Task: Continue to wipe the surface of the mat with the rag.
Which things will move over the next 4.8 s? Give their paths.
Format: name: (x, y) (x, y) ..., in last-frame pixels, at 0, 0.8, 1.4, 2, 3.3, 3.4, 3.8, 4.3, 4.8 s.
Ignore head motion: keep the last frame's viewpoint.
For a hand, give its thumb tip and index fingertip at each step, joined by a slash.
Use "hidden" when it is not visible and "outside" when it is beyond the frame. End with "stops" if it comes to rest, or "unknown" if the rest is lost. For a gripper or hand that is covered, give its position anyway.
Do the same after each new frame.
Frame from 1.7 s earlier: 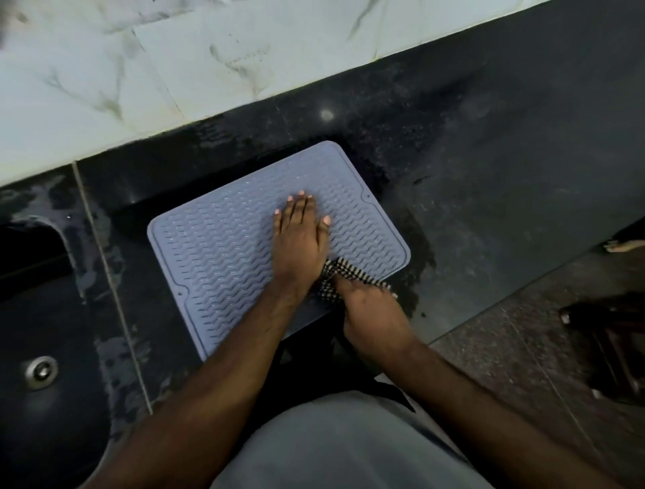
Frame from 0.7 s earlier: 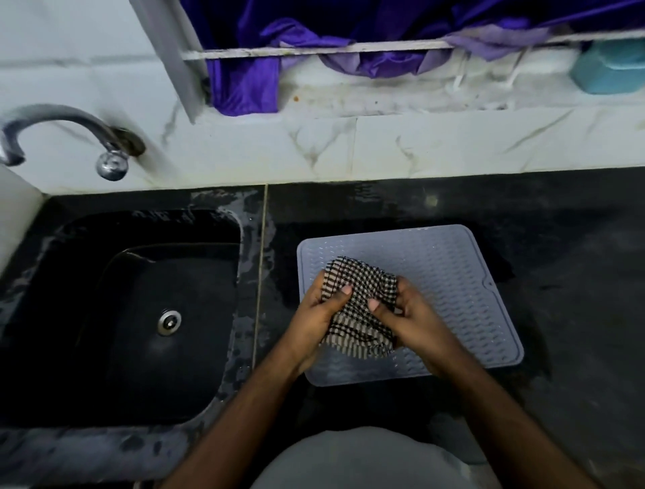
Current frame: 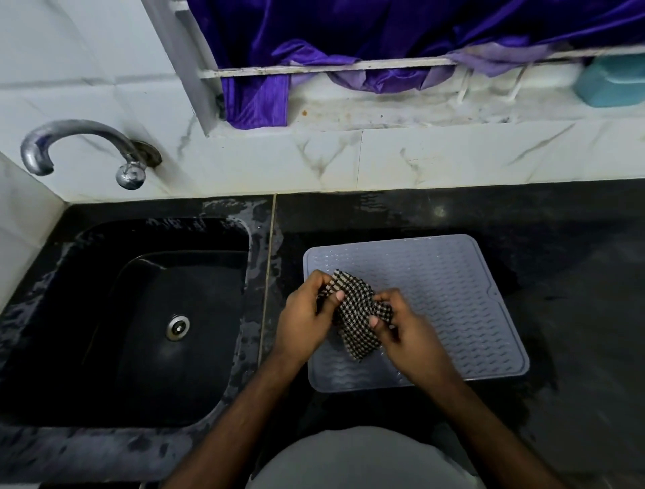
black and white checkered rag: (356, 311) (339, 296) (289, 376) (314, 353) (316, 321) (313, 324) (321, 318) (317, 303) (321, 305)
left hand: (339, 291)/(336, 291) (324, 263)/(327, 259) (312, 341)/(315, 342) (316, 322)/(315, 339) (278, 301)/(286, 305) (273, 293)/(290, 299) (290, 290)/(297, 289) (286, 282)/(290, 277) (291, 310)/(294, 298)
right hand: (371, 317)/(371, 297) (364, 282)/(373, 299) (301, 335)/(309, 343) (346, 300)/(352, 282) (331, 330)/(347, 312) (326, 331)/(338, 316) (349, 295)/(344, 288) (346, 311)/(353, 279) (347, 295)/(349, 262)

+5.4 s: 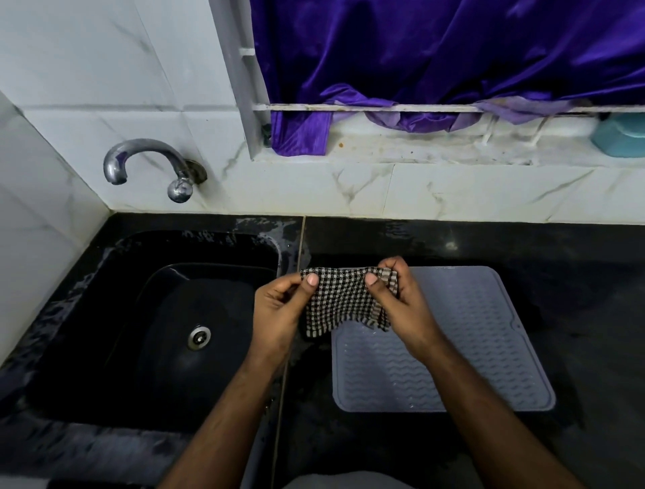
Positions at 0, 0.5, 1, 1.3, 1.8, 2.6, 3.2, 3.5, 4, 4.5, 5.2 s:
black and white checkered rag: (345, 297) (349, 349) (349, 358) (355, 369) (374, 372) (403, 387) (446, 271) (447, 255) (431, 262) (391, 306) (318, 356)
left hand: (313, 277)/(320, 277) (325, 335)/(321, 317) (330, 344)/(323, 322) (334, 361)/(327, 335) (359, 373)/(346, 344) (389, 398)/(373, 358) (430, 288)/(411, 246) (431, 272)/(414, 233) (416, 282)/(397, 241) (374, 325)/(357, 277) (309, 382)/(287, 333)
right hand: (368, 276)/(374, 273) (366, 336)/(379, 313) (370, 354)/(371, 337) (378, 363)/(379, 347) (399, 368)/(403, 352) (430, 389)/(436, 370) (476, 276)/(481, 243) (473, 260)/(465, 244) (455, 272)/(455, 249) (418, 319)/(416, 290) (344, 368)/(340, 337)

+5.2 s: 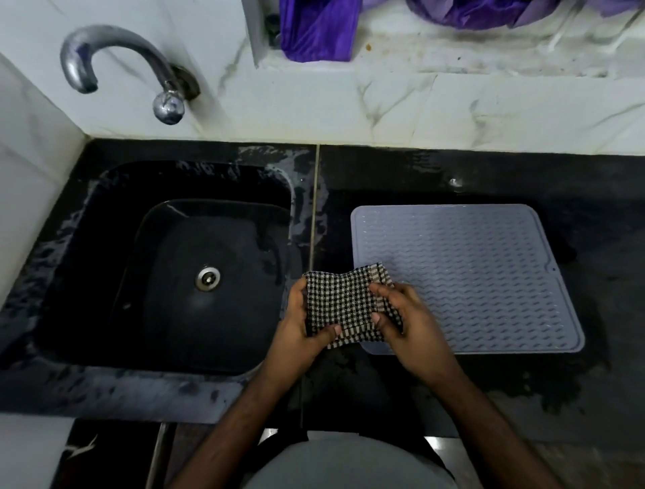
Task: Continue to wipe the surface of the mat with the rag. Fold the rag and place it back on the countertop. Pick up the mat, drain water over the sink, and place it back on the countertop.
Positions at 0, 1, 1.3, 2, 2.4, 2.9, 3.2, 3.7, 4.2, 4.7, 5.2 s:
black and white checkered rag: (347, 303) (299, 212) (296, 176) (296, 169) (301, 170) (308, 168) (308, 168) (306, 159) stops
left hand: (338, 329)/(310, 279) (271, 222)/(267, 187) (271, 183)/(267, 150) (272, 172)/(268, 146) (276, 168)/(267, 147) (284, 169)/(275, 147) (286, 167)/(279, 148) (318, 172)/(305, 156) (366, 210)/(352, 188) (398, 252)/(376, 230) (397, 272)/(368, 259)
right hand: (376, 315)/(371, 284) (310, 217)/(314, 193) (308, 178)/(311, 156) (307, 166)/(310, 147) (316, 166)/(317, 148) (322, 165)/(323, 147) (322, 167)/(323, 151) (341, 171)/(349, 152) (395, 214)/(405, 194) (464, 248)/(471, 228) (528, 268)/(537, 250)

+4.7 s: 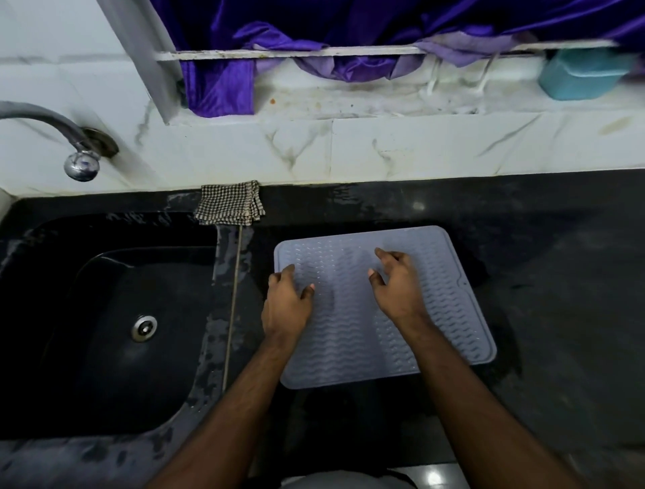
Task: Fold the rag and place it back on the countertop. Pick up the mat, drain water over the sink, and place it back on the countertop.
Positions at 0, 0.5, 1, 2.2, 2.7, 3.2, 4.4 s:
grey ribbed silicone mat: (377, 301) (378, 302) (374, 305) (345, 258) (338, 243) (338, 243) (337, 236)
left hand: (310, 282)/(290, 263) (315, 301)/(287, 292) (298, 286)/(288, 295) (256, 228)/(259, 232) (257, 216)/(258, 224) (266, 202)/(262, 206) (259, 197)/(252, 198)
right hand: (372, 272)/(378, 252) (436, 285)/(443, 267) (449, 278)/(468, 271) (422, 223)/(416, 216) (412, 210)/(407, 207) (400, 202)/(409, 202) (408, 202)/(415, 199)

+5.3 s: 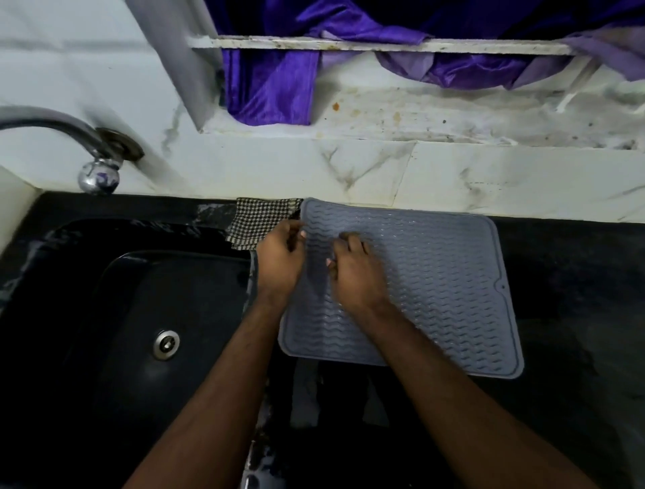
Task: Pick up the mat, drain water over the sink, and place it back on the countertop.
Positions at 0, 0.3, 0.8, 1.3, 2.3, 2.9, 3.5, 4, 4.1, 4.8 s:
black and white checkered rag: (261, 220) (268, 216) (268, 224) (231, 223) stops
grey ribbed silicone mat: (399, 284) (399, 284) (399, 284) (399, 284) (399, 284) (396, 285) (385, 283) stops
left hand: (300, 232)/(300, 224) (253, 225)/(257, 226) (237, 220)/(235, 238) (193, 219)/(195, 230) (299, 238)/(293, 230) (312, 238)/(300, 236) (288, 228)/(288, 232) stops
right hand: (334, 260)/(335, 242) (280, 235)/(281, 221) (280, 227)/(283, 205) (239, 228)/(240, 211) (351, 242)/(362, 225) (480, 255)/(498, 240) (480, 232)/(482, 240) stops

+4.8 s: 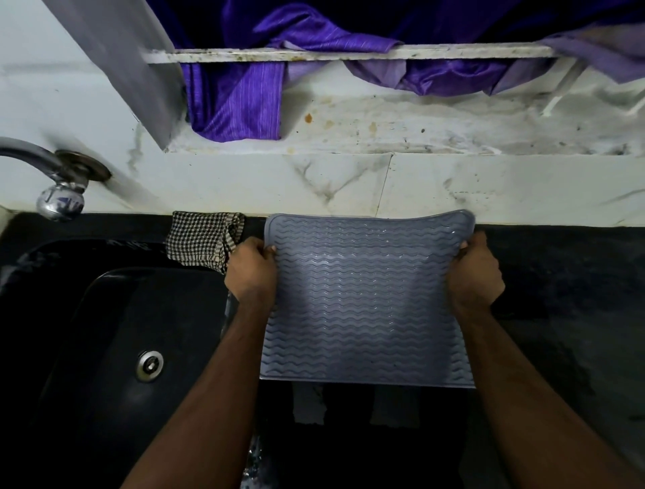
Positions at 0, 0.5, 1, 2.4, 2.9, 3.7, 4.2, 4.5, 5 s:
left hand: (269, 246)/(263, 248) (320, 262)/(297, 235) (326, 277)/(327, 247) (347, 373)/(351, 337) (326, 386)/(334, 359) (326, 392)/(329, 365) (326, 391)/(330, 368) (340, 340)/(334, 327) (412, 298)/(407, 260)
right hand: (462, 242)/(466, 248) (409, 262)/(428, 237) (373, 279)/(379, 248) (352, 380)/(359, 352) (378, 398)/(367, 375) (383, 399)/(373, 383) (379, 394)/(371, 383) (406, 339)/(401, 332) (476, 284)/(489, 284)

